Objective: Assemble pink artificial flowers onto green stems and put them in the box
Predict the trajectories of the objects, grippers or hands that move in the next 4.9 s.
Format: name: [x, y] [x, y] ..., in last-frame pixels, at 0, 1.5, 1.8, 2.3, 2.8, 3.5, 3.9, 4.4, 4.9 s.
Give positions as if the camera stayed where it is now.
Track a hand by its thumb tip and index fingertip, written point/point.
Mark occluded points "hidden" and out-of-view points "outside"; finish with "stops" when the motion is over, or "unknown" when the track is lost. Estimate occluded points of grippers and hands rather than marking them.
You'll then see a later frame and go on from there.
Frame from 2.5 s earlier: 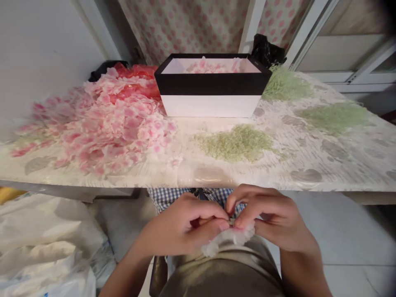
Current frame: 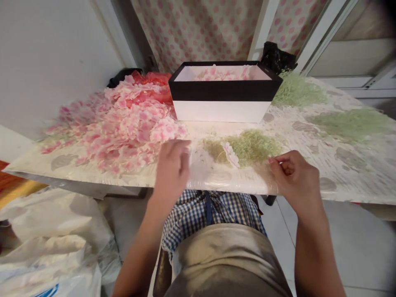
green stem with pink blossoms: [228, 153] [228, 153] [228, 153] [228, 153] [228, 153] [228, 153] [228, 153] [228, 153] [243, 178]
pink fabric blossom: hidden [194, 156] [217, 171] [225, 189] [226, 192] [229, 191] [231, 192] [244, 198] [263, 207]
left hand: [185, 152]/[193, 145] [191, 161]/[184, 145] [213, 177]/[207, 160] [224, 190]/[220, 191] [225, 189]/[222, 200] [228, 194]/[225, 204] [228, 197]/[227, 206] [221, 172]/[229, 172] [244, 174]/[248, 177]
right hand: [270, 161]/[274, 165] [277, 159]/[280, 158] [240, 198]/[238, 200] [230, 200]/[233, 201] [232, 199]/[235, 200] [233, 201]/[237, 205] [234, 201]/[240, 205] [244, 197]/[244, 200] [259, 206]/[260, 207]

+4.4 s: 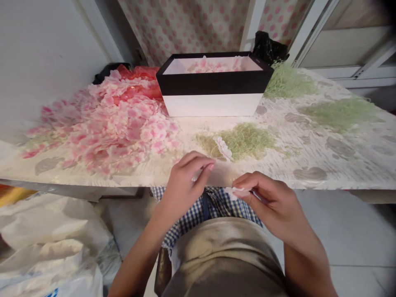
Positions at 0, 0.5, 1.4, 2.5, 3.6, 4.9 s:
green stem with pink blossoms: [222, 148] [234, 173] [226, 206] [229, 239] hidden hidden
pink fabric blossom: [237, 192] [255, 200] [248, 231] [246, 235] hidden hidden
left hand: [213, 168]/[222, 167] [236, 168]/[240, 171] [239, 222]/[242, 229] [240, 228]/[240, 238] [175, 158]/[173, 149] [173, 146]/[173, 142]
right hand: [237, 192]/[237, 194] [252, 200]/[252, 201] [252, 219]/[248, 233] [244, 219]/[243, 234] [277, 150]/[275, 151] [298, 147]/[291, 137]

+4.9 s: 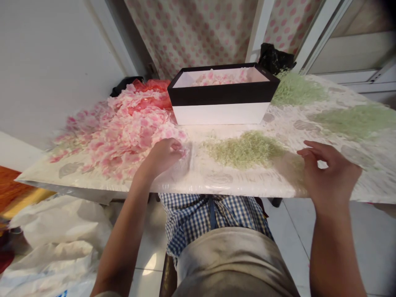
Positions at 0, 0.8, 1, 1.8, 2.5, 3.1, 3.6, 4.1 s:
pink fabric blossom: hidden [213, 172] [229, 190] [235, 186] [239, 192] [267, 178] [268, 184] [261, 231]
thin green branched stem: hidden hidden hidden hidden hidden hidden [213, 151] [246, 217]
left hand: [182, 153]/[182, 149] [214, 172]/[215, 155] [233, 189]/[237, 172] [239, 190]/[239, 174] [239, 197]/[246, 177] [206, 134]/[209, 137] [222, 151]/[222, 154] [253, 217]/[254, 225]
right hand: [310, 156]/[302, 145] [254, 190]/[256, 191] [237, 203]/[239, 204] [242, 198]/[246, 202] [243, 194]/[245, 192] [266, 176]/[263, 173] [263, 187]/[264, 181] [262, 217]/[258, 230]

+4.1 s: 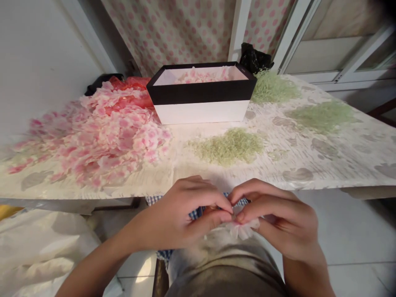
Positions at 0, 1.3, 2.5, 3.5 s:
pink fabric blossom: [243, 226] [240, 181] [203, 164] [203, 164]
thin green branched stem: [228, 214] [222, 183] [195, 159] [195, 159]
left hand: [232, 214]/[233, 222] [210, 188]/[216, 190] [147, 135]/[147, 126] [144, 153]/[148, 156]
right hand: [242, 213]/[235, 227] [246, 179]/[243, 178] [263, 157]/[262, 149] [264, 156]/[266, 152]

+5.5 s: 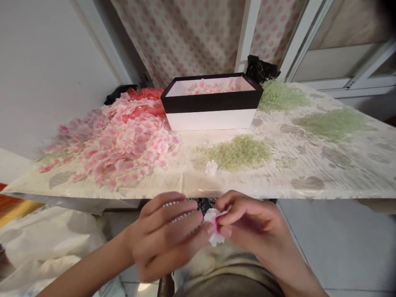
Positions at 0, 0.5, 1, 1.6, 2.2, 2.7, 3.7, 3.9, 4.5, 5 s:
pink fabric blossom: [212, 167] [212, 167] [212, 167] [212, 167] [215, 157] [223, 176] [211, 252] hidden hidden hidden
thin green branched stem: [204, 163] [204, 163] [204, 163] [204, 163] [205, 167] [213, 184] [227, 230] [229, 233] [228, 242] [225, 196]
pink fabric blossom: [215, 226] [212, 212] [212, 208] [242, 198] [252, 204] [236, 243] [241, 240] [241, 242] [236, 252] [240, 204]
right hand: [216, 230]/[223, 229] [216, 218]/[220, 222] [215, 215]/[221, 221] [243, 195]/[239, 196] [246, 203]/[246, 204] [235, 238]/[234, 242] [238, 235]/[238, 244] [236, 237]/[239, 245] [229, 242]/[232, 252] [237, 204]/[243, 204]

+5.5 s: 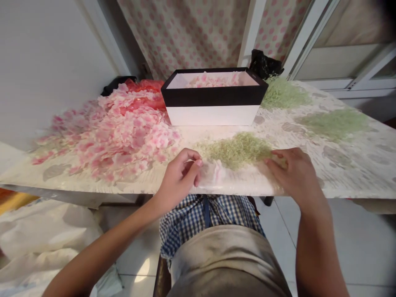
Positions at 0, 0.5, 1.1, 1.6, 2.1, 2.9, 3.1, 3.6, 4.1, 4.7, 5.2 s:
thin green branched stem: [209, 167] [207, 159] stops
pink fabric blossom: [217, 172] [211, 162] stops
pink fabric blossom: hidden hidden hidden hidden hidden [159, 146] [171, 152] [207, 186] [209, 197] [215, 206] [218, 201]
left hand: [202, 161]/[200, 163] [171, 146]/[175, 141] [146, 138]/[148, 142] [154, 140]/[151, 132] [157, 140]/[154, 140] [169, 150]/[164, 139] [180, 160]/[173, 145] [202, 184]/[204, 183] [198, 191]/[211, 206] [210, 202]/[221, 212] [220, 221]/[220, 208]
right hand: [269, 159]/[271, 156] [278, 160]/[279, 160] [285, 161]/[278, 156] [283, 160]/[286, 156] [288, 158]/[285, 150] [283, 158]/[283, 153] [270, 173]/[270, 172] [226, 214]/[219, 218] [263, 222]/[267, 218] [233, 225]/[228, 234] [232, 222]/[226, 229]

